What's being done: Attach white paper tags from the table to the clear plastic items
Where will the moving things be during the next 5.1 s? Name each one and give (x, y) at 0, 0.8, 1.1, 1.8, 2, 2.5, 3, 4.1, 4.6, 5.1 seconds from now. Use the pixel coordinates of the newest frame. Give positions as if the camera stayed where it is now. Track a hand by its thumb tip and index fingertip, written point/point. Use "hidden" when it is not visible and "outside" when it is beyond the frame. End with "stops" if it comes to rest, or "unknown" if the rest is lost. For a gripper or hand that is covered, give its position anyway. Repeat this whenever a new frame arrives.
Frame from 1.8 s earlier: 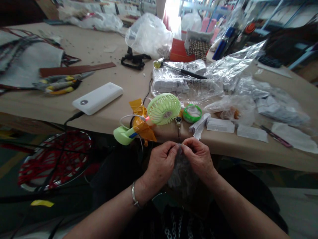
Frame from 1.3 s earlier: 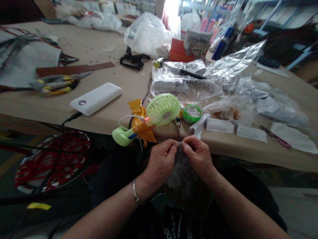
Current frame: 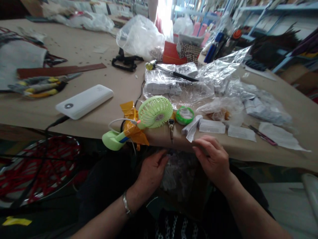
white label bundle: hidden (194, 158) (191, 166) (190, 172) (191, 174) (192, 175) (189, 172) (189, 177) stops
white paper label: hidden hidden hidden (206, 135) (204, 136) (209, 148) hidden hidden hidden hidden
white paper label: hidden hidden hidden hidden hidden hidden hidden (231, 142) (232, 140) (207, 163)
left hand: (168, 158)/(170, 154) (196, 154)/(198, 156) (194, 158)/(197, 159) (193, 161)/(197, 163) (193, 162)/(197, 164) (193, 163)/(199, 164) (193, 165)/(193, 165) (194, 166)/(194, 167) (193, 167)/(193, 168) (194, 168)/(198, 168)
right hand: (195, 149)/(192, 142) (200, 168)/(193, 165) (203, 153)/(203, 137) (207, 143)/(206, 137) (203, 144)/(202, 135) (212, 158)/(208, 157) (193, 186)/(188, 189) (232, 148)/(232, 141) (234, 143)/(230, 140) (213, 173)/(207, 171)

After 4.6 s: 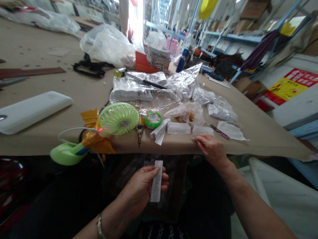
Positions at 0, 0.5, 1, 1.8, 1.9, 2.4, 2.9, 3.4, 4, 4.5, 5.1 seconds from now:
white label bundle: (157, 181) (157, 181) (150, 179) (150, 180) (150, 182) (155, 191) (153, 194) (152, 190) (150, 190) (146, 188) (141, 161)
white paper label: (196, 139) (170, 162) hidden hidden hidden hidden hidden hidden hidden hidden hidden
left hand: (161, 169)/(163, 170) (162, 170)/(165, 170) (157, 170)/(158, 168) (157, 170)/(157, 170) (156, 169)/(159, 169) (162, 177)/(165, 185) (161, 180)/(163, 187) (162, 177)/(164, 182) (159, 176)/(160, 182) (154, 174)/(156, 180) (140, 163)/(144, 164)
right hand: (197, 141)/(195, 139) (176, 171)/(170, 170) (155, 191)/(149, 193) (155, 195)/(148, 191) (156, 192)/(153, 182) (157, 169)/(159, 172) (156, 171)/(157, 174) (158, 177)/(154, 163) (158, 174)/(155, 161) (152, 167)/(154, 171) (144, 159)/(144, 161)

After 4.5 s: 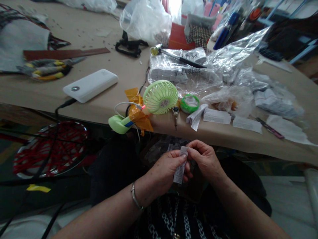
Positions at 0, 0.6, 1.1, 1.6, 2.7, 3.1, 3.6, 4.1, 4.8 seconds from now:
white label bundle: (180, 166) (176, 141) (175, 138) (175, 136) (176, 150) (174, 155) hidden hidden hidden
cardboard box of labels: (174, 163) (174, 163) (174, 163) (174, 163) (174, 163) (174, 163) (184, 173) (186, 183) (186, 182)
left hand: (190, 156)/(190, 162) (176, 142)/(179, 145) (173, 136)/(177, 139) (173, 133)/(176, 138) (172, 146)/(175, 152) (175, 151)/(177, 148) (176, 157)/(178, 159) (167, 162)/(165, 162) (171, 184)/(169, 180)
right hand: (187, 149)/(188, 153) (179, 139)/(179, 142) (179, 136)/(178, 138) (179, 133)/(178, 135) (183, 150)/(181, 148) (198, 164)/(196, 163) (195, 169)/(191, 169) (187, 186)/(188, 184) (188, 194)/(185, 193)

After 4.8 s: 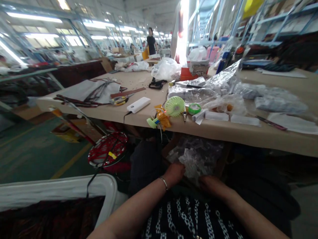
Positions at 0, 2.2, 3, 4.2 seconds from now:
cardboard box of labels: (195, 161) (189, 155) (189, 155) hidden
right hand: (203, 186)/(200, 186) (199, 162)/(199, 166) (203, 107)/(202, 106) (204, 137)/(199, 132)

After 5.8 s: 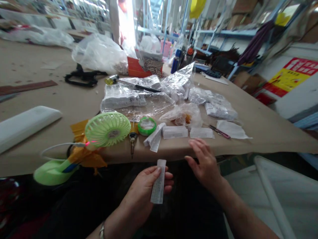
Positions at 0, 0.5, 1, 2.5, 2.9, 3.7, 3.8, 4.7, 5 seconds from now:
white label bundle: (158, 182) (160, 183) (152, 182) (149, 210) (144, 202) (136, 196) (135, 195) (133, 166) (133, 165)
left hand: (166, 168)/(167, 169) (166, 170)/(168, 172) (158, 171)/(158, 171) (161, 192)/(163, 201) (153, 186)/(156, 196) (145, 179)/(147, 190) (143, 179)/(145, 190) (131, 166)/(136, 169) (130, 164)/(136, 168)
right hand: (186, 159)/(187, 145) (201, 151)/(197, 149) (158, 189)/(152, 191) (155, 200)/(151, 193) (152, 188)/(148, 173) (144, 176)/(145, 175) (140, 175)/(143, 177) (135, 164)/(136, 168) (135, 162)/(136, 166)

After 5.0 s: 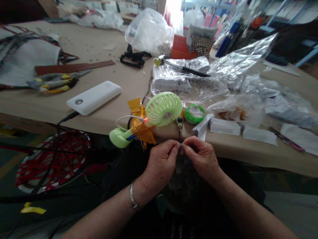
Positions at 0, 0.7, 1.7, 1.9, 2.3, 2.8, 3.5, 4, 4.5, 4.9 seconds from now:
white label bundle: hidden hidden (198, 164) (194, 168) (188, 174) (186, 176) (188, 180) (200, 173) (201, 176) (197, 178)
white paper label: hidden hidden hidden hidden hidden hidden (221, 140) (219, 154) hidden hidden
left hand: (179, 147)/(183, 152) (179, 148)/(181, 153) (205, 154)/(206, 158) (201, 156)/(202, 159) (194, 163)/(195, 169) (193, 165)/(194, 171) (197, 168)/(196, 173) (206, 162)/(208, 163) (215, 169)/(216, 168) (206, 167)/(204, 169)
right hand: (183, 146)/(183, 150) (183, 150)/(182, 151) (208, 175)/(201, 171) (217, 147)/(214, 133) (214, 127)/(219, 114) (214, 135)/(219, 120) (222, 149)/(218, 141) (223, 161)/(218, 161) (205, 183)/(200, 187) (255, 143)/(253, 133)

